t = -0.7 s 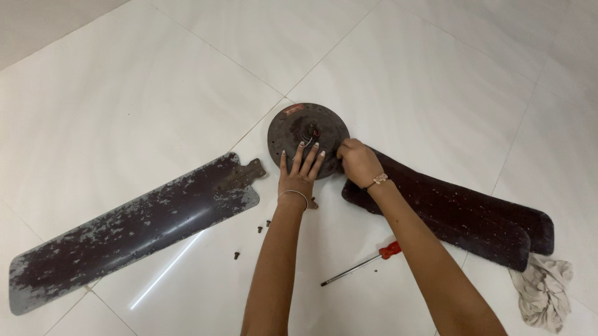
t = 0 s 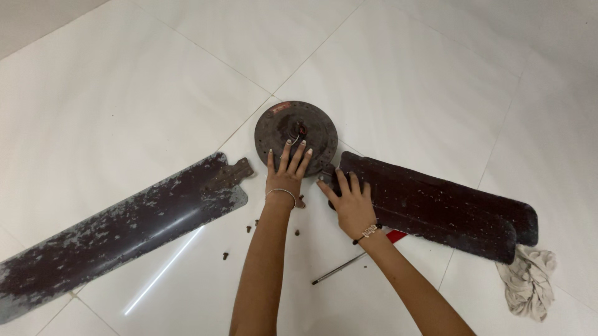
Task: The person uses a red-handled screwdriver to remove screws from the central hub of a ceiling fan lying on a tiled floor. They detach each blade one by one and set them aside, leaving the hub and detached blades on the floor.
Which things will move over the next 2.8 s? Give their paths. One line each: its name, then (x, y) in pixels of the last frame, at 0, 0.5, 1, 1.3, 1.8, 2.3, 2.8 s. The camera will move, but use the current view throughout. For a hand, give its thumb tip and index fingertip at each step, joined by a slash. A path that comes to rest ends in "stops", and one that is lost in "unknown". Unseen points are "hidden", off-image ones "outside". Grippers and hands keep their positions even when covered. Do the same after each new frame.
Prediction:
dark brown fan blade: (425, 208) (446, 196) (437, 198) stops
small dark screw: (297, 232) (297, 232) (297, 232) (268, 220) hidden hidden hidden
left hand: (303, 211)/(310, 150) (306, 209)/(310, 150) (303, 189)/(296, 148) (276, 241)/(237, 217) (238, 229)/(228, 207) (296, 222)/(293, 200) (459, 284)/(466, 253)
right hand: (339, 206)/(324, 180) (367, 194)/(363, 173) (296, 220)/(311, 188) (287, 222)/(297, 190) (257, 244)/(249, 221) (302, 216)/(299, 201) (466, 272)/(468, 240)

